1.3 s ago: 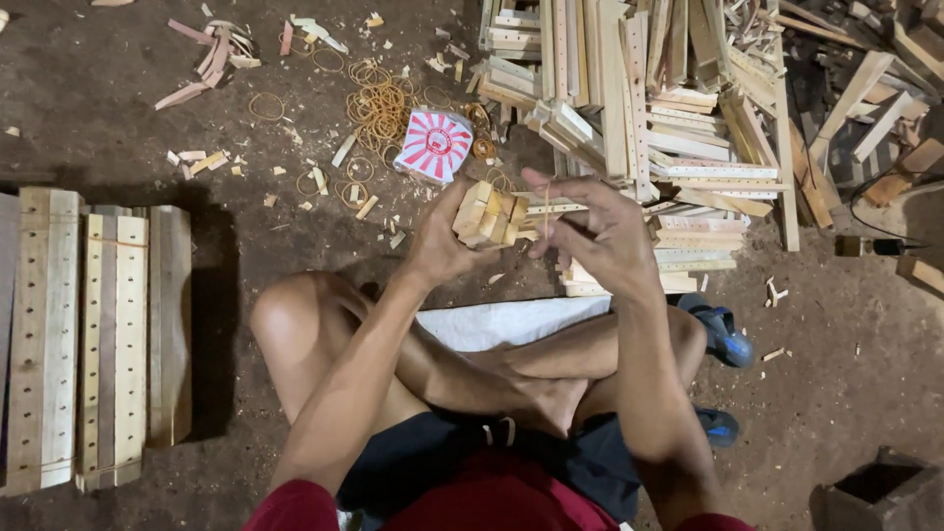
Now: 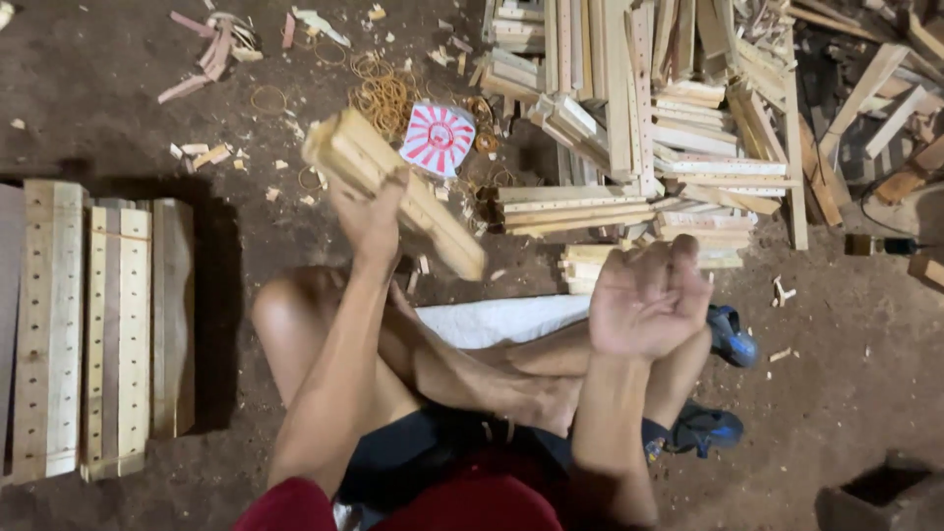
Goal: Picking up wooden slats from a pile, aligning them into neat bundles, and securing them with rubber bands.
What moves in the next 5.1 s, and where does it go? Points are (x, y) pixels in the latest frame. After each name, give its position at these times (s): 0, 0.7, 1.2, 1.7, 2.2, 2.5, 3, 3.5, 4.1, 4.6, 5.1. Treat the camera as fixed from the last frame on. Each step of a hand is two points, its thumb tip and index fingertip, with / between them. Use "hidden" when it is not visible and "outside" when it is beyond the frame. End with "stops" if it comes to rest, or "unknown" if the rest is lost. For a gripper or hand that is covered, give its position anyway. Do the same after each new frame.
bundle of wooden slats: (395, 192) (516, 278) (502, 244) (466, 242) (437, 195) (447, 201) (476, 216) (453, 236) (488, 242) (536, 274) (550, 305)
tan rubber band: hidden hidden (582, 235) (488, 236) (481, 246) (510, 222) (508, 223) (507, 211) (486, 255) hidden hidden
left hand: (415, 180)/(365, 150) (493, 315)/(515, 268) (499, 289)/(515, 213) (491, 263)/(501, 208) (465, 227)/(440, 172) (481, 232)/(448, 176) (504, 240)/(475, 195) (495, 239)/(481, 203) (509, 268)/(475, 196) (557, 325)/(535, 254) (581, 340)/(583, 290)
right hand: (683, 267)/(677, 261) (553, 233)/(541, 236) (564, 240)/(576, 198) (488, 267)/(493, 211) (521, 300)/(529, 302) (609, 278)/(609, 215) (514, 238)/(509, 195) (496, 239)/(498, 198) (512, 253)/(513, 196) (567, 348)/(566, 244) (525, 345)/(542, 277)

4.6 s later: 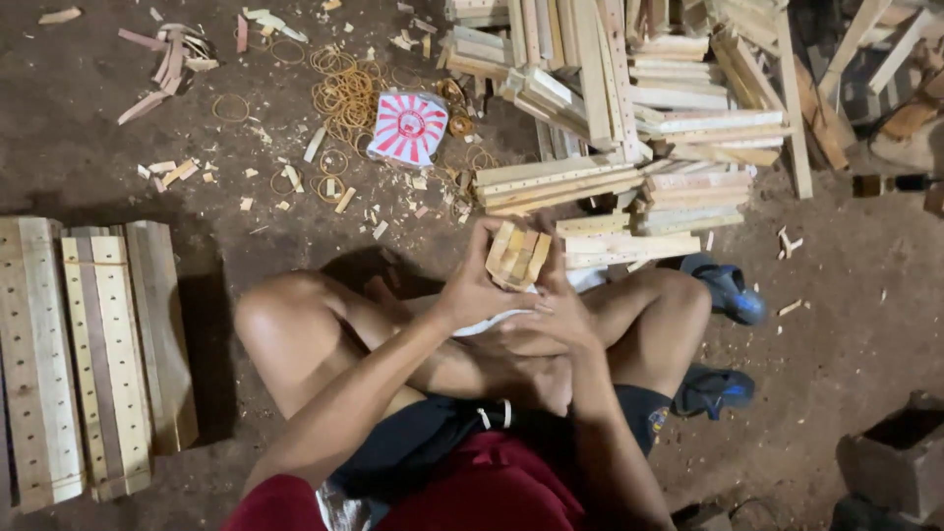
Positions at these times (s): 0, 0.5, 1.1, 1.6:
bundle of wooden slats: (516, 258) (539, 287) (524, 295) (521, 302)
left hand: (545, 308)/(518, 236) (571, 321)/(569, 269) (559, 356)/(564, 282) (532, 349)/(545, 285)
right hand: (548, 333)/(543, 224) (518, 330)/(531, 258) (481, 330)/(501, 272) (488, 331)/(501, 286)

